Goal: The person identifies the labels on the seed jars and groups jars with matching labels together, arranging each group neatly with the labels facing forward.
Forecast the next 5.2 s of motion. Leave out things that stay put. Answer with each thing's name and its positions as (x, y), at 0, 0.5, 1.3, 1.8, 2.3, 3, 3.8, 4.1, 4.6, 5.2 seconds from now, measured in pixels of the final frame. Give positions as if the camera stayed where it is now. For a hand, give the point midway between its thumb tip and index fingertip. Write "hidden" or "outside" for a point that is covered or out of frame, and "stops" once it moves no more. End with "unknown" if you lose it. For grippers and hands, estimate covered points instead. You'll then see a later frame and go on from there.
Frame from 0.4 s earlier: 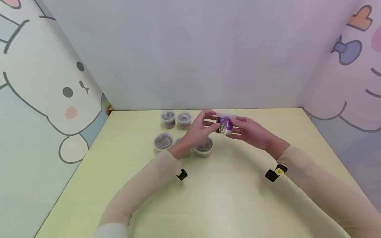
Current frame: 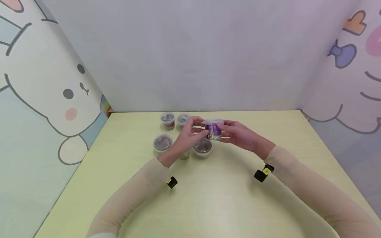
seed jar with purple label: (213, 130) (211, 131) (209, 131) (209, 131) (206, 128) (206, 128) (205, 128) (204, 127) (204, 127) (203, 117)
left hand: (207, 126) (204, 128) (202, 128) (202, 127) (203, 123) (201, 119) (201, 119) (200, 119) (201, 118) (201, 111)
right hand: (216, 125) (215, 127) (213, 127) (213, 125) (213, 121) (213, 120) (212, 120) (211, 120) (211, 119) (208, 109)

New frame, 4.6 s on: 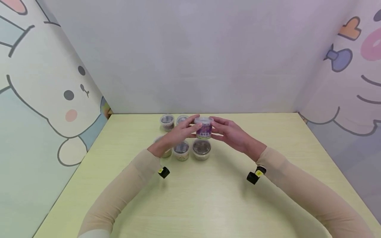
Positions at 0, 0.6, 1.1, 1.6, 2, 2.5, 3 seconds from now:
seed jar with purple label: (204, 128) (202, 119) (201, 122) (199, 125) stops
right hand: (211, 120) (208, 111) (204, 116) stops

